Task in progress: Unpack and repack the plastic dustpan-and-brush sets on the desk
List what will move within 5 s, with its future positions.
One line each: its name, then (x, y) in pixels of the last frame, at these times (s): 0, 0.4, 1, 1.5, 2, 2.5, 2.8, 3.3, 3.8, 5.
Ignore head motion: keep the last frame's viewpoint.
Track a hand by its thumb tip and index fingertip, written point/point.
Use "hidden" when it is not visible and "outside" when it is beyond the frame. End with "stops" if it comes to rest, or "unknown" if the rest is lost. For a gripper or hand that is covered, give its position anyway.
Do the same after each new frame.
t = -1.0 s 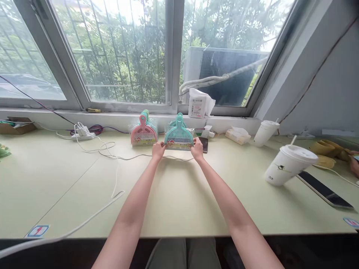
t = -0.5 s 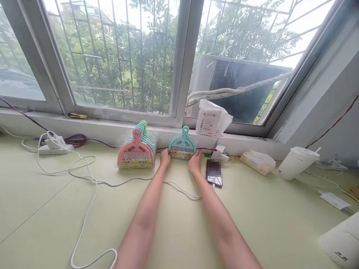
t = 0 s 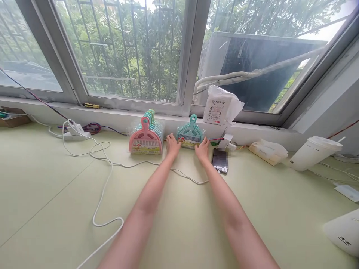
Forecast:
pink dustpan: (145, 140) (145, 140) (154, 160) (195, 169) (205, 176) (196, 183) (191, 190) (194, 197) (200, 182) (200, 207)
pink brush with white bristles: (145, 137) (145, 137) (154, 157) (194, 167) (203, 173) (194, 181) (190, 188) (193, 197) (198, 180) (201, 198)
clear plastic bag: (145, 140) (145, 140) (154, 161) (194, 172) (205, 180) (195, 186) (189, 193) (167, 187) (115, 180) (115, 180)
colorful paper label: (145, 146) (145, 146) (156, 168) (203, 179) (209, 188) (203, 192) (200, 198) (204, 199) (206, 189) (315, 192)
left hand: (179, 143)/(175, 135) (139, 143)/(135, 138) (146, 161)/(142, 161) (191, 185)/(188, 178) (198, 204)/(196, 186) (171, 174)/(171, 171) (169, 172)/(165, 168) (150, 171)/(148, 169) (192, 183)/(192, 176) (200, 192)/(202, 196)
right hand: (197, 146)/(205, 137) (187, 158)/(192, 144) (179, 191)/(173, 179) (218, 186)/(210, 187) (215, 189)/(220, 184) (211, 195)/(215, 185) (209, 200)/(209, 188) (213, 203)/(212, 190) (214, 193)/(216, 185) (213, 189)/(206, 189)

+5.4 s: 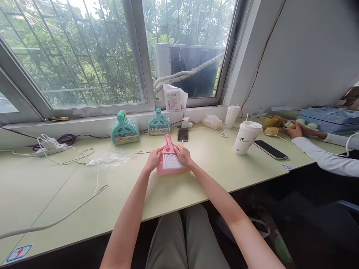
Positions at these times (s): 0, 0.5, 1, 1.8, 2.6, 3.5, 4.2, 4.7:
pink dustpan: (171, 161) (162, 151) (153, 162) (170, 164) (178, 161) (175, 158) (170, 154) (160, 151)
pink brush with white bristles: (171, 155) (176, 153) (195, 157) (200, 159) (177, 159) (174, 157) (170, 154) (159, 150)
left hand: (163, 151)/(167, 150) (154, 150)/(153, 146) (137, 151)/(136, 152) (159, 161)/(156, 166) (161, 161)/(164, 153) (159, 162)/(162, 164) (160, 151)/(161, 146) (150, 149)/(153, 147)
right hand: (175, 148)/(173, 151) (175, 144)/(177, 146) (192, 150)/(192, 149) (195, 155)/(193, 149) (173, 158)/(172, 156) (173, 156)/(170, 151) (168, 150)/(171, 143) (207, 138)/(212, 134)

